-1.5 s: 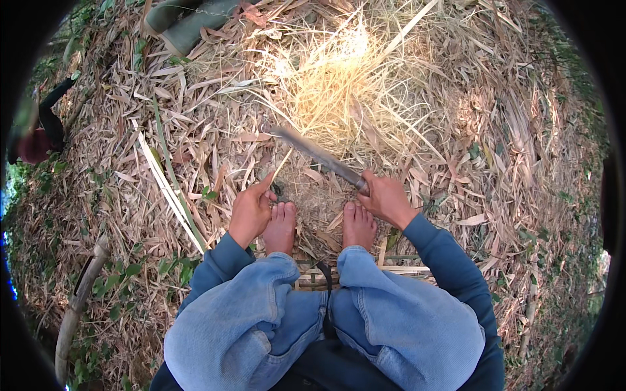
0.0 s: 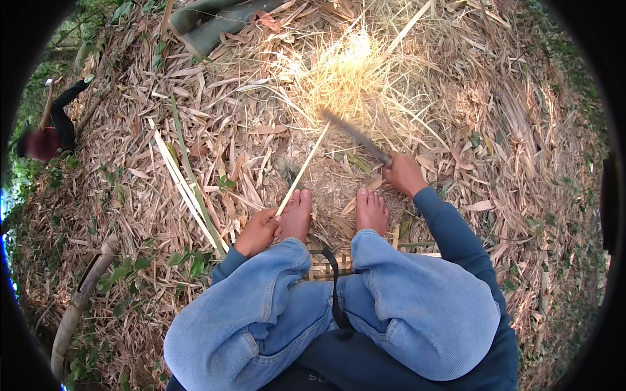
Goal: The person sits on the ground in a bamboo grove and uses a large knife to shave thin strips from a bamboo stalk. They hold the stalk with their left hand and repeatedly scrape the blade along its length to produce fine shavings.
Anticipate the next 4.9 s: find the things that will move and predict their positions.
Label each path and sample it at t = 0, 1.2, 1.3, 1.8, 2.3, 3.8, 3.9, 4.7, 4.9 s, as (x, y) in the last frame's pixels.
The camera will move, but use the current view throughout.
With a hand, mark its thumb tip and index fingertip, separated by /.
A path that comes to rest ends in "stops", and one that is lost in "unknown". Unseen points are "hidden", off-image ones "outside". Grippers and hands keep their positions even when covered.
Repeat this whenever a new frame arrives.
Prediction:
large knife with wooden handle: (364, 142) (332, 171) (356, 139) (350, 151) (355, 141) (356, 139) (348, 150) (325, 182) (354, 140)
left hand: (278, 219)/(288, 211) (279, 217)/(284, 203) (279, 216)/(284, 202) (277, 213)/(286, 206) (273, 212)/(285, 210) (271, 207)/(275, 194) stops
right hand: (383, 172)/(387, 162) (373, 182)/(379, 175) (377, 174)/(383, 168) (380, 171)/(385, 163) (381, 173)/(384, 166) (379, 170)/(383, 165) (376, 176)/(381, 170) (371, 189)/(372, 180) (377, 172)/(379, 164)

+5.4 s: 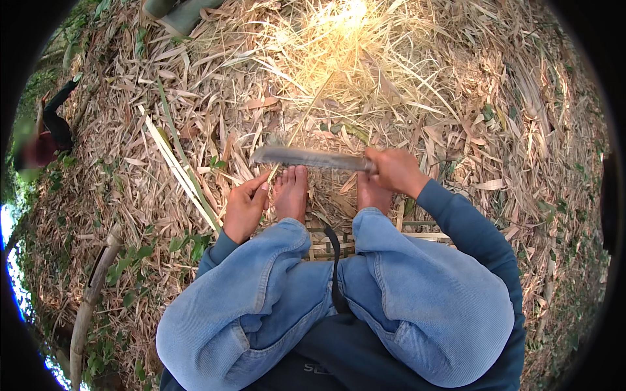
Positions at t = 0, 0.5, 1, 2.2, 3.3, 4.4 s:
large knife with wooden handle: (326, 159) (355, 106) (328, 161) (333, 141) (327, 162) (365, 103)
right hand: (373, 165)/(375, 158) (384, 140)/(388, 133) (376, 166)/(378, 157) (378, 162)/(380, 151) (380, 164)/(382, 154) (387, 142)/(389, 136)

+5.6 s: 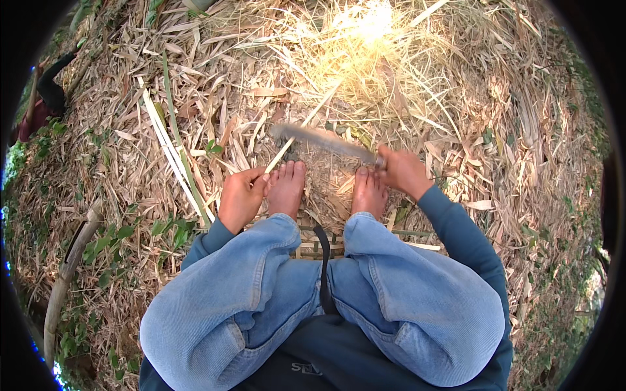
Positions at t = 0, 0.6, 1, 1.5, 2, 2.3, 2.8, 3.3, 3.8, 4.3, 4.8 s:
large knife with wooden handle: (338, 146) (335, 151) (357, 141) (360, 125) (377, 115) (378, 118) (368, 120) (376, 122) (399, 102) (405, 109) (405, 109)
thin bamboo strip: (299, 129) (301, 129) (305, 136) (307, 133) (298, 140) (300, 143) (289, 154) (278, 160) (277, 145) (346, 123) (327, 115)
left hand: (266, 176)/(268, 170) (267, 177)/(274, 175) (270, 179)/(278, 184) (269, 179)/(276, 185) (268, 181)/(275, 188) (263, 189)/(269, 197) (248, 203)/(252, 210) (228, 205)/(235, 209) (216, 182)/(217, 183) (165, 115)/(159, 96) (331, 208)/(341, 198)
right hand: (380, 167)/(386, 158) (381, 165)/(386, 159) (393, 160)/(395, 155) (394, 158)/(396, 151) (397, 147)/(401, 140) (399, 151)/(404, 145) (396, 155)/(400, 152) (405, 155)/(414, 154) (407, 138)/(416, 125) (371, 165)/(371, 169) (332, 158)/(325, 185)

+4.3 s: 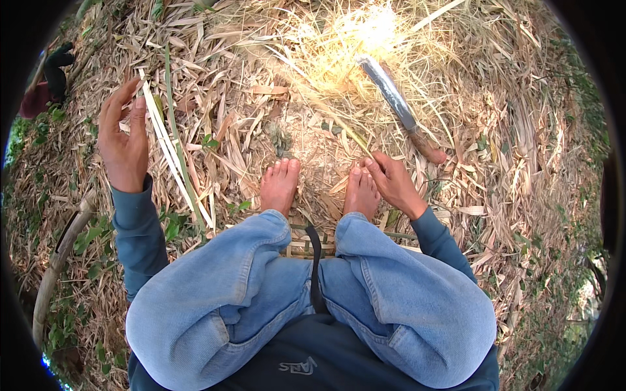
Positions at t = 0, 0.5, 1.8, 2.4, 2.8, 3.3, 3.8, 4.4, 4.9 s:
large knife with wooden handle: (401, 111) (401, 111) (381, 98) (292, 128) (315, 123) (340, 126) (288, 138) (330, 118) (352, 123)
thin bamboo strip: (340, 123) (323, 113) (273, 78) (255, 92) (241, 94) (243, 106) (247, 112) (240, 103) (244, 109)
left hand: (163, 105)/(158, 86) (323, 205)/(333, 195) (224, 54)/(228, 48) (193, 92)/(196, 86) (178, 97)/(182, 95) (184, 118)/(189, 109) (191, 126)/(194, 117) (183, 118)/(187, 109) (188, 123)/(190, 110)
right hand: (364, 166)/(364, 169) (326, 155)/(318, 182) (374, 144)/(380, 140) (327, 168)/(335, 160) (339, 155)/(348, 150) (351, 161)/(359, 160) (332, 168)/(341, 164) (353, 147)/(362, 142) (364, 154)/(372, 152)

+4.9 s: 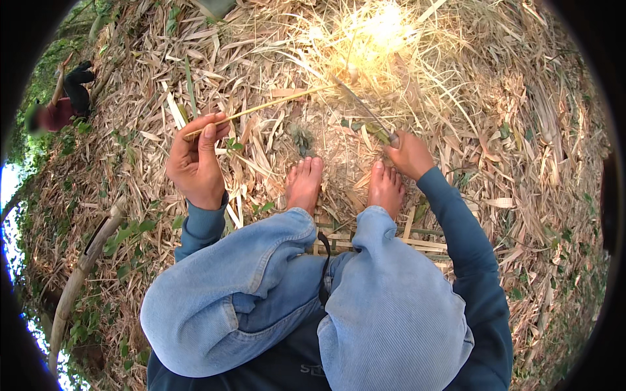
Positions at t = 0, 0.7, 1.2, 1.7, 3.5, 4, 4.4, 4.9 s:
large knife with wooden handle: (369, 115) (362, 106) (307, 128) (339, 113) (361, 117) (324, 120) (370, 109) (341, 111)
thin bamboo strip: (257, 108) (258, 108) (258, 104) (259, 105) (260, 104) (268, 106) (266, 101) (270, 110)
left hand: (205, 124)/(207, 112) (205, 127)/(208, 116) (201, 129)/(202, 114) (207, 128)/(208, 115) (206, 131)/(209, 119) (211, 133)/(217, 122) (207, 130)/(212, 119) (221, 140)/(229, 133)
right hand: (385, 146)/(393, 145) (378, 139)/(385, 133) (354, 165)/(362, 158) (360, 152)/(367, 147) (375, 150)/(381, 148) (364, 157)/(371, 148) (390, 142)/(398, 136) (366, 147)/(375, 145)

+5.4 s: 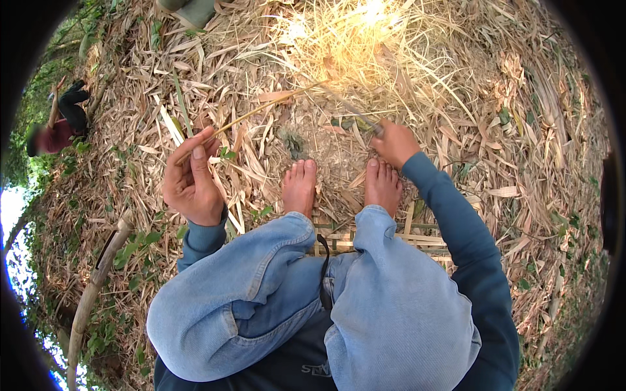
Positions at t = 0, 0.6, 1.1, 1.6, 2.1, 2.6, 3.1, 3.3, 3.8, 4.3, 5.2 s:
large knife with wooden handle: (356, 111) (343, 114) (365, 108) (346, 110) (366, 108) (351, 112) (361, 105) (317, 135) (362, 116) (352, 106) (311, 125)
left hand: (195, 148)/(197, 133) (190, 146)/(190, 130) (180, 141)/(179, 126) (187, 140)/(184, 125) (184, 139)/(187, 126) (189, 147)/(189, 136) (184, 139)/(183, 129) (182, 143)/(182, 134) (184, 139)/(184, 132) (181, 141)/(182, 135) (177, 138)/(178, 135)
right hand: (373, 140)/(382, 138) (369, 149)/(374, 142) (382, 137)/(391, 133) (368, 143)/(377, 139) (386, 135)/(395, 132) (375, 146)/(380, 141) (380, 142)/(386, 138) (357, 170)/(362, 162) (379, 139)/(384, 134) (374, 137)/(380, 133) (362, 152)/(366, 146)

